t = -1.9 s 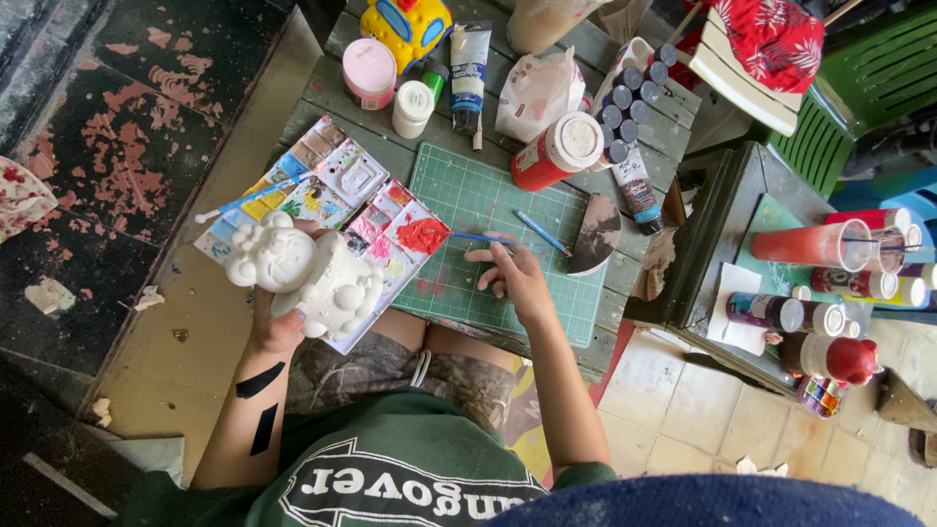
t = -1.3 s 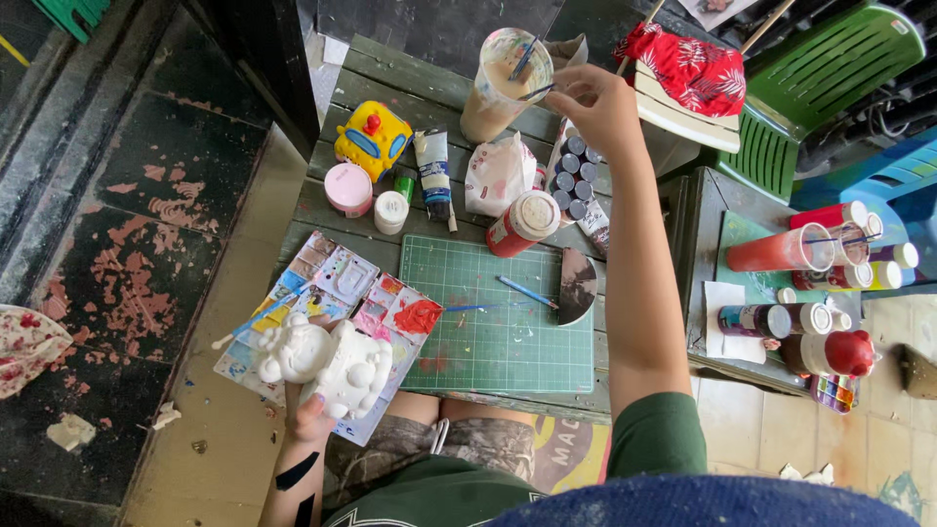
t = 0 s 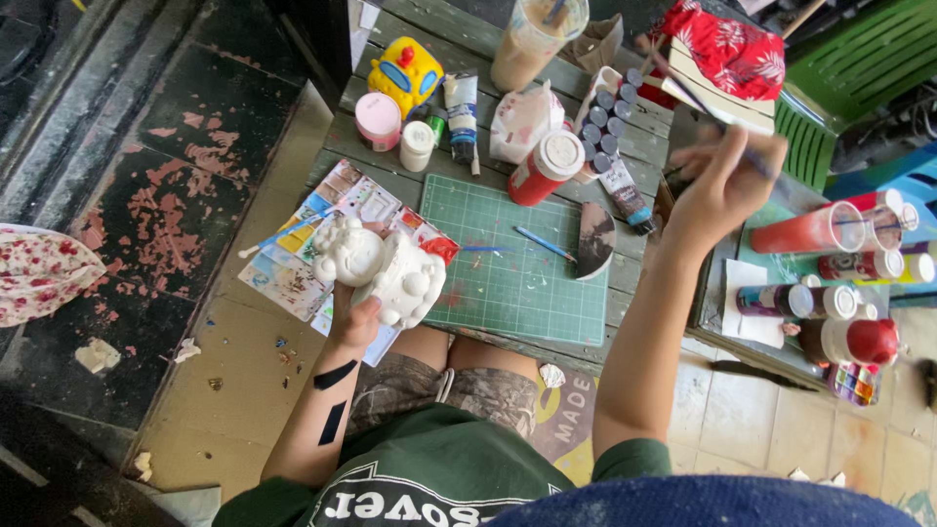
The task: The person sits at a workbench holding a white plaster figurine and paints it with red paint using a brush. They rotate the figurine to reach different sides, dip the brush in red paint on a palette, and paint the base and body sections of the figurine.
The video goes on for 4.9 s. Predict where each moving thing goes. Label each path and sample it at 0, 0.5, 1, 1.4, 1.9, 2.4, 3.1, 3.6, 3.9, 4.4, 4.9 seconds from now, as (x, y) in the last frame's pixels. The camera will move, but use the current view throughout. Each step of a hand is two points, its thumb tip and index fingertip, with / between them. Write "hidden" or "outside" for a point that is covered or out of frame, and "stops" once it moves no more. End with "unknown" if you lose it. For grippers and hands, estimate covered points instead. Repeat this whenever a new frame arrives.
white plaster figurine: (381, 268) (500, 311) (486, 303) (485, 303) (495, 304) (489, 298) (480, 287) (480, 290) (488, 299) stops
long dark-handled paintbrush: (713, 117) (608, 396) (618, 407) (600, 404) (591, 421) (585, 408) (560, 415) (556, 425) (608, 400) (606, 395) (589, 412)
left hand: (379, 299)/(374, 228) (506, 344)/(500, 271) (495, 343)/(481, 268) (494, 343)/(477, 266) (511, 343)/(489, 271) (512, 328)/(493, 281) (491, 305)/(472, 267) (496, 311)/(479, 274) (506, 324)/(490, 279) (500, 345)/(486, 271) (495, 345)/(483, 272)
right hand: (740, 132)/(731, 140) (640, 428)/(633, 414) (646, 435)/(639, 423) (631, 428)/(626, 422) (606, 448)/(605, 434) (612, 422)/(602, 414) (571, 444)/(576, 433) (562, 436)/(566, 424) (634, 431)/(628, 412) (644, 407)/(631, 400) (603, 446)/(602, 429)

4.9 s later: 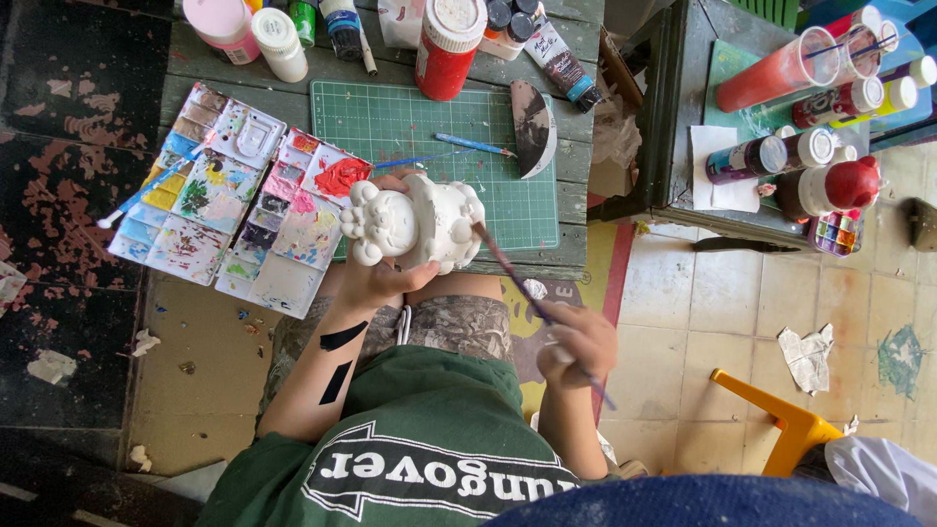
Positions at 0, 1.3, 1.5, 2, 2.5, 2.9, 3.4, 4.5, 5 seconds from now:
white plaster figurine: (413, 222) (411, 230) (410, 226) (414, 226) (414, 229) (407, 226) (369, 216) (311, 208) (329, 219)
long dark-handled paintbrush: (543, 315) (601, 306) (600, 304) (567, 315) (580, 307) (634, 283) (606, 211) hidden hidden
left hand: (433, 266)/(404, 189) (435, 277)/(393, 196) (436, 274)/(395, 192) (435, 275)/(399, 190) (437, 279)/(399, 194) (434, 273)/(388, 191) (348, 249)/(349, 152) (284, 231)/(282, 177) (292, 221)/(317, 178)
right hand: (559, 346)/(560, 329) (648, 332)/(627, 314) (646, 328)/(625, 313) (605, 341)/(595, 325) (619, 345)/(607, 324) (664, 300)/(659, 295) (634, 211)/(634, 214) (429, 125)/(429, 103) (499, 141)/(554, 92)

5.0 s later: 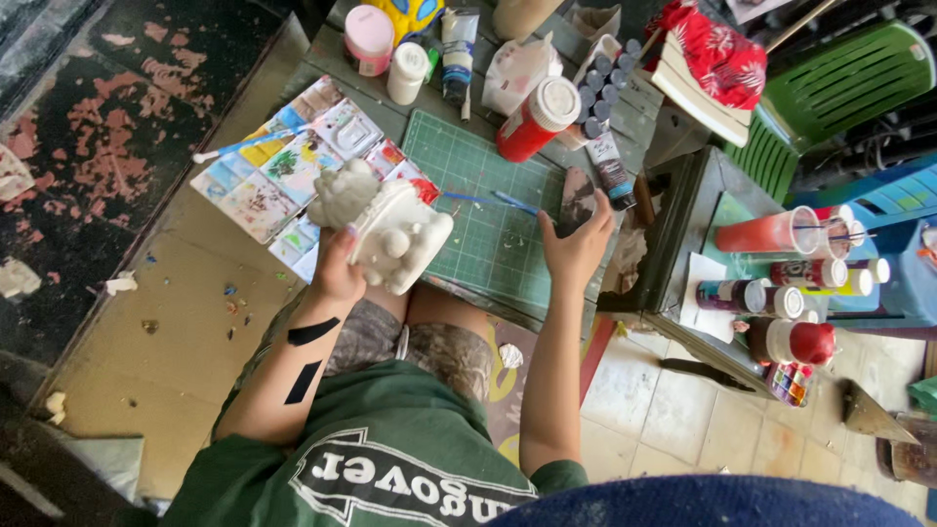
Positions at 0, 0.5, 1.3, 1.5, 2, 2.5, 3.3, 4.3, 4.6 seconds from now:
white plaster figurine: (381, 225) (382, 222) (419, 227) (414, 229) (409, 234) (410, 237) (404, 228) (424, 255) (438, 265)
curved sandpaper piece: (578, 202) (624, 247) (522, 302) (500, 297) (485, 291) (480, 287) (531, 284) (521, 295) (494, 294)
left hand: (352, 215)/(381, 187) (347, 205)/(375, 182) (432, 260)/(403, 193) (431, 268)/(402, 205) (448, 279)/(361, 208) (441, 291)/(362, 226) (413, 269)/(389, 191) (387, 261)/(416, 190) (424, 269)/(428, 198)
right hand: (541, 209)/(601, 184) (615, 251)/(622, 238) (509, 294)/(533, 269) (485, 288)/(502, 281) (462, 285)/(493, 270) (461, 280)/(487, 261) (549, 265)/(553, 245) (512, 289)/(523, 283) (504, 292)/(510, 295)

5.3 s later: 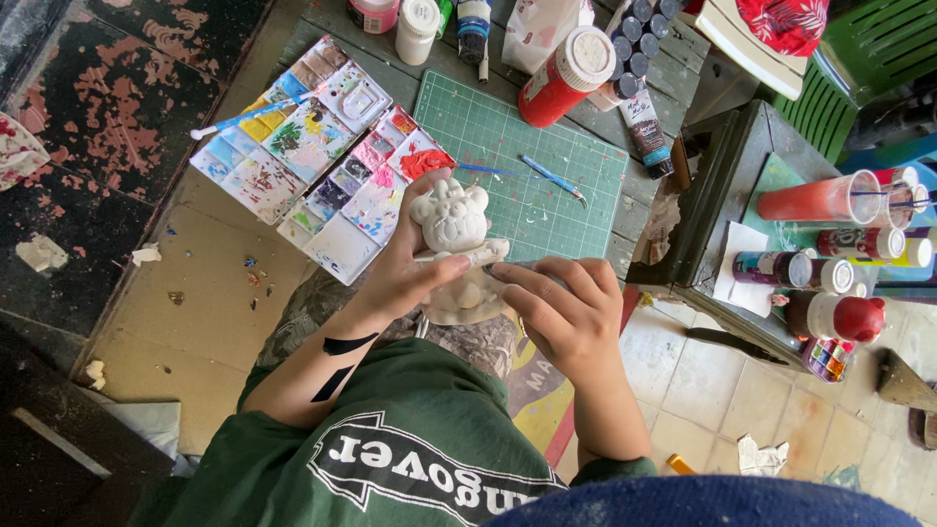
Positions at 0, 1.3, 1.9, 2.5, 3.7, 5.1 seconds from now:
white plaster figurine: (460, 252) (442, 253) (292, 183) (233, 182) (273, 159) (311, 174)
thin blue paintbrush: (482, 168) (482, 168) (482, 168) (482, 168) (482, 168) (493, 193)
curved sandpaper piece: (498, 274) (531, 251) (619, 235) (598, 123) (589, 121) (589, 121)
left hand: (460, 262)/(443, 175) (429, 269)/(441, 172) (219, 185)/(277, 133) (147, 189)/(193, 136) (207, 154)/(245, 119) (237, 167)/(276, 129)
right hand: (511, 296)/(508, 286) (526, 252)/(543, 248) (639, 221)/(659, 219) (581, 116)/(605, 101) (507, 201)/(518, 170) (501, 184)/(491, 186)

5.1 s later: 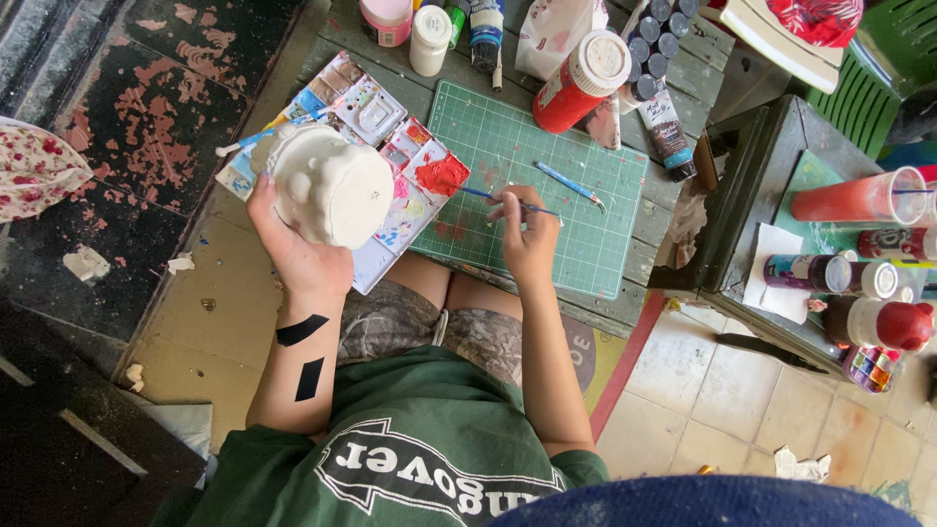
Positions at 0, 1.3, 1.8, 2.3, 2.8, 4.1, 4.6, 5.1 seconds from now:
white plaster figurine: (328, 184) (349, 198) (324, 199) (349, 185) (346, 187) (293, 191) (309, 204) (315, 204)
wide flat wooden paintbrush: hidden hidden outside outside outside outside (497, 157) (494, 152)
left hand: (257, 180)/(295, 142) (317, 203)/(327, 160) (277, 200)/(309, 166) (318, 188)/(323, 154) (322, 197)/(325, 156) (260, 196)/(264, 144) (278, 211)/(287, 169) (283, 209)/(293, 166)
right hand: (517, 190)/(507, 192) (518, 196)/(516, 198) (672, 43)/(663, 58) outside outside outside (535, 144)/(528, 144) (534, 138)/(527, 140)

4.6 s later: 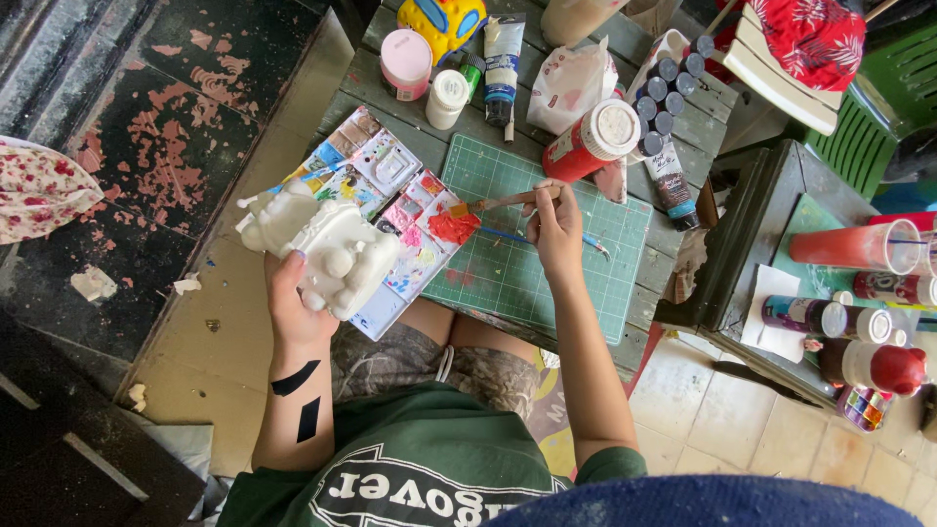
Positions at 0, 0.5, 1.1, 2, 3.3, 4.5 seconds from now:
white plaster figurine: (322, 247) (328, 248) (332, 249) (321, 237) (339, 243) (355, 247)
wide flat wooden paintbrush: (505, 201) (502, 193) (512, 189) outside (517, 196) hidden
left hand: (292, 257)/(301, 211) (298, 256)/(307, 210) (302, 255)/(307, 208) (296, 243)/(300, 204) (314, 253)/(321, 214) (333, 253)/(334, 210)
right hand: (543, 188)/(536, 187) (541, 180)/(534, 181) (556, 181)/(547, 180) outside (559, 191)/(553, 189) (530, 238)/(534, 229)

